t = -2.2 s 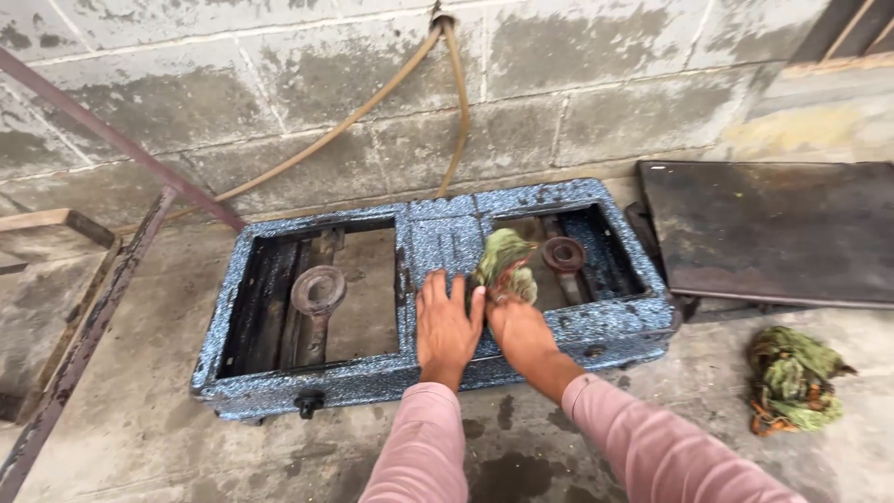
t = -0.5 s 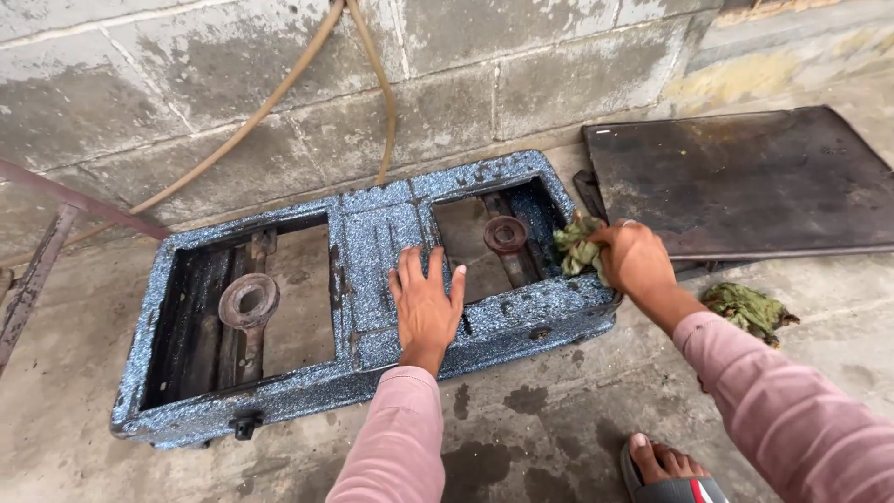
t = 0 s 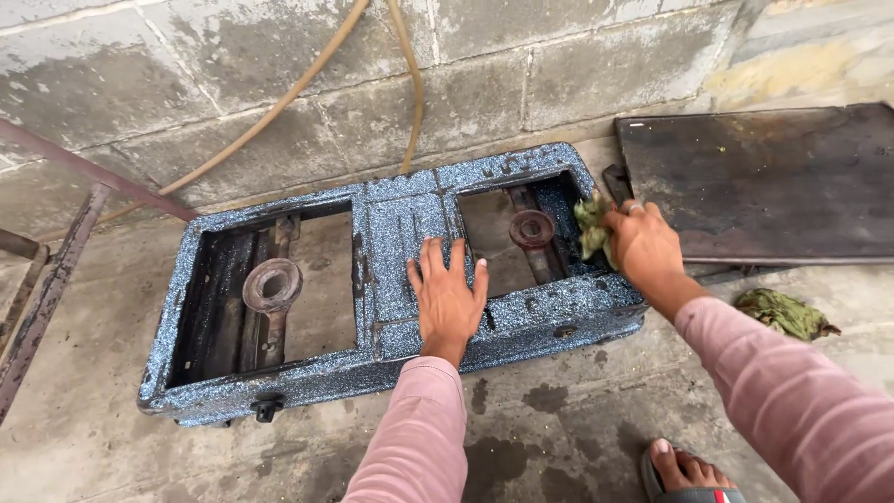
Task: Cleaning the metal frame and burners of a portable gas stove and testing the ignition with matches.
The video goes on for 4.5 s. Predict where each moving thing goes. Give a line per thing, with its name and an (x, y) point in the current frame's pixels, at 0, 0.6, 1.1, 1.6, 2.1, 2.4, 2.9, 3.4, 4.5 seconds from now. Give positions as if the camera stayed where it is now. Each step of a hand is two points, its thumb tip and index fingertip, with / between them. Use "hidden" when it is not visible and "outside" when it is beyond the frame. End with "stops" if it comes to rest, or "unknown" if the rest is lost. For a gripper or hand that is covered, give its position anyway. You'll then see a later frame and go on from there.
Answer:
crumpled green cleaning rag: (595, 228) (520, 273) (616, 263) (610, 234) (598, 218) (608, 243) (623, 251) (613, 227) (566, 157)
left hand: (479, 261)/(457, 239) (483, 260)/(461, 238) (484, 259)/(460, 239) (481, 263)/(458, 239) (479, 263)/(455, 241) (479, 266)/(456, 235) (480, 265)/(457, 235) (475, 265)/(454, 233) (473, 226)/(446, 197)
right hand: (612, 231)/(603, 222) (534, 295)/(527, 284) (627, 277)/(635, 258) (622, 232)/(630, 218) (607, 215)/(616, 202) (620, 254)/(624, 236) (627, 276)/(637, 271) (614, 229)/(628, 225) (567, 164)/(577, 146)

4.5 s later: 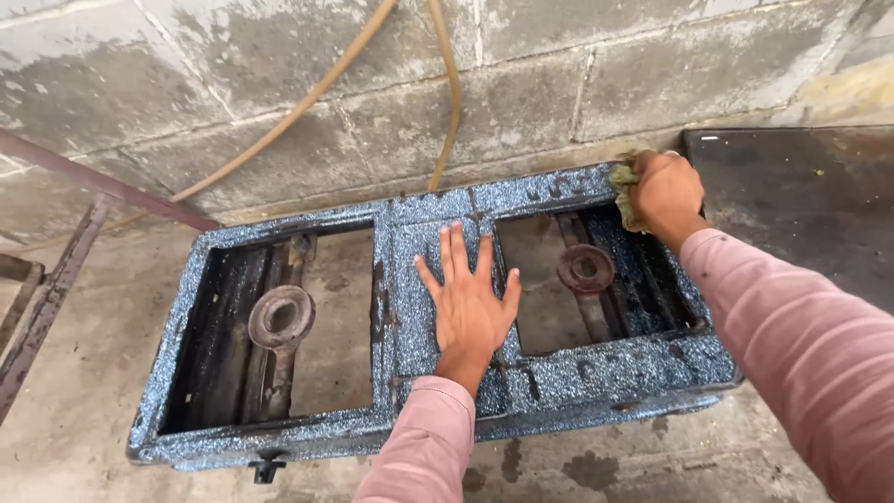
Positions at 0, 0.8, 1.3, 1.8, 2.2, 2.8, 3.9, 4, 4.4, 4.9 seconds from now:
crumpled green cleaning rag: (626, 189) (491, 200) (596, 204) (608, 193) (606, 169) (504, 192) (527, 185) (492, 198) (551, 177) (616, 185)
left hand: (515, 276)/(485, 237) (504, 281)/(477, 236) (499, 273)/(477, 240) (497, 273)/(473, 234) (498, 269)/(476, 236) (495, 269)/(474, 234) (488, 268)/(471, 235) (489, 270)/(468, 236) (482, 271)/(462, 242) (480, 271)/(462, 241)
right hand: (627, 197)/(641, 176) (495, 230)/(494, 218) (618, 189)/(610, 184) (615, 178)/(613, 166) (622, 189)/(606, 173) (508, 222)/(494, 194) (534, 212)/(515, 186) (502, 227)/(479, 202) (568, 200)/(550, 167) (642, 214)/(617, 191)

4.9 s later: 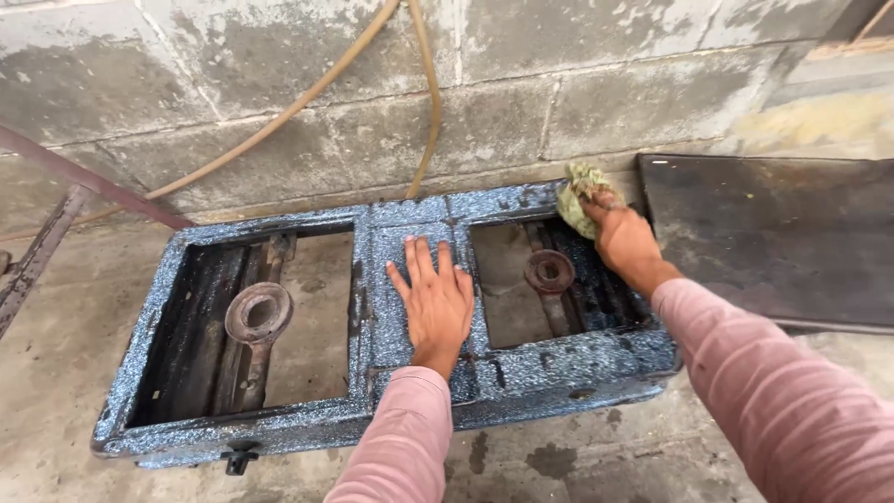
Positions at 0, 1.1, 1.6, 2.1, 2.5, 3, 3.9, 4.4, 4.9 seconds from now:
crumpled green cleaning rag: (584, 196) (578, 344) (476, 306) (460, 210) (458, 234) (477, 348) (374, 321) (468, 313) (379, 311)
left hand: (459, 270)/(442, 242) (410, 349)/(400, 315) (396, 333)/(383, 298) (398, 318)/(380, 286) (392, 315)/(374, 284) (388, 322)/(364, 290) (330, 319)/(312, 303) (338, 320)/(318, 308) (326, 321)/(311, 299)
right hand: (606, 222)/(585, 202) (595, 397)/(574, 342) (494, 342)/(469, 304) (463, 230)/(450, 220) (465, 259)/(446, 244) (489, 393)/(467, 354) (374, 359)/(358, 332) (473, 360)/(456, 325) (367, 357)/(367, 316)

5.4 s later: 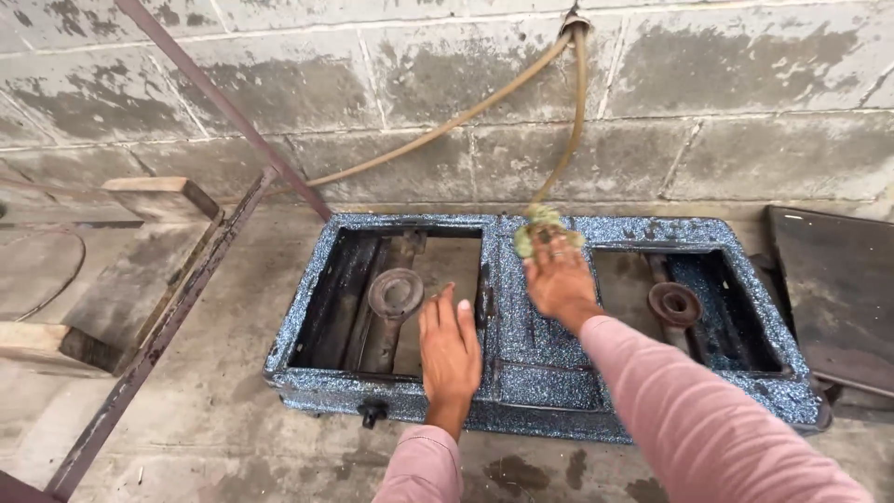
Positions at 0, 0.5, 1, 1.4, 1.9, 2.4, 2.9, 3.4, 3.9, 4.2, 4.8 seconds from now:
crumpled green cleaning rag: (545, 233) (585, 271) (547, 217) (494, 222) (482, 299) (487, 391) (463, 384) (455, 391) (443, 394) (399, 399) (426, 410)
left hand: (464, 306)/(452, 283) (489, 319)/(468, 293) (489, 299)/(466, 273) (481, 273)/(459, 251) (464, 254)/(449, 236) (463, 350)/(449, 301) (473, 440)/(474, 373) (463, 427)/(471, 386) (447, 420)/(444, 390) (402, 412)/(396, 394) (434, 435)/(431, 408)
right hand: (528, 261)/(539, 231) (559, 304)/(576, 276) (524, 241)/(538, 218) (481, 242)/(485, 222) (474, 333)/(464, 310) (507, 432)/(475, 381) (481, 412)/(481, 380) (496, 420)/(484, 384) (476, 431)/(474, 386) (443, 453)/(441, 401) (465, 459)/(462, 404)

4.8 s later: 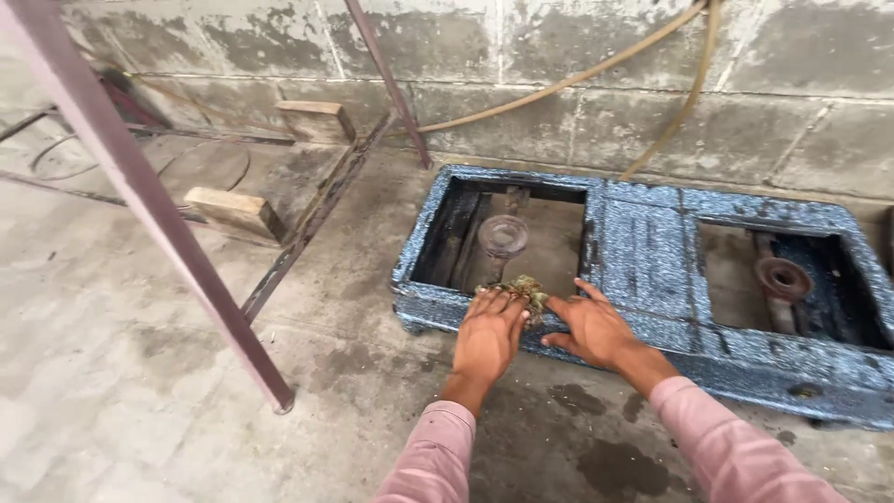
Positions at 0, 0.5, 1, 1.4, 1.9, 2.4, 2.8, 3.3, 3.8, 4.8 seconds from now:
crumpled green cleaning rag: (520, 295) (510, 299) (506, 293) (442, 288) (478, 289) (428, 285) (448, 288) (414, 268) (414, 274) (418, 250)
left hand: (524, 313)/(524, 296) (518, 311)/(514, 295) (492, 333)/(504, 302) (445, 314)/(444, 292) (474, 318)/(473, 296) (434, 298)/(423, 280) (451, 297)/(441, 281) (409, 284)/(402, 270) (419, 296)/(407, 278) (415, 280)/(410, 250)
right hand: (544, 342)/(546, 303) (535, 347)/(548, 311) (531, 344)/(533, 274) (502, 353)/(514, 302) (496, 340)/(504, 306) (482, 331)/(473, 290) (467, 324)/(470, 293) (459, 323)/(458, 290) stops

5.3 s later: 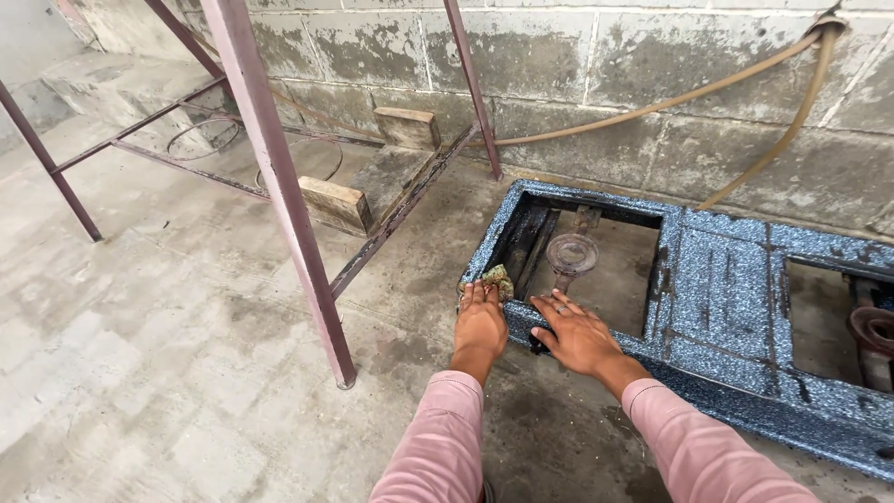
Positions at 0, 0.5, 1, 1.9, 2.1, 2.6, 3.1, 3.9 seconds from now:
crumpled green cleaning rag: (494, 282) (487, 267) (498, 241) (527, 183) (564, 181) (683, 228) (672, 180) (766, 163)
left hand: (498, 304)/(489, 284) (483, 282)/(483, 259) (486, 264)/(490, 234) (529, 192)/(531, 172) (567, 196)/(572, 174) (671, 236)/(692, 233) (674, 166)/(664, 146) (743, 153)/(765, 129)
right hand: (533, 331)/(536, 298) (554, 331)/(546, 301) (544, 327)/(537, 299) (542, 299)/(542, 282) (548, 298)/(543, 287) (561, 314)/(561, 285) (740, 179)/(764, 139) (767, 152)/(791, 111)

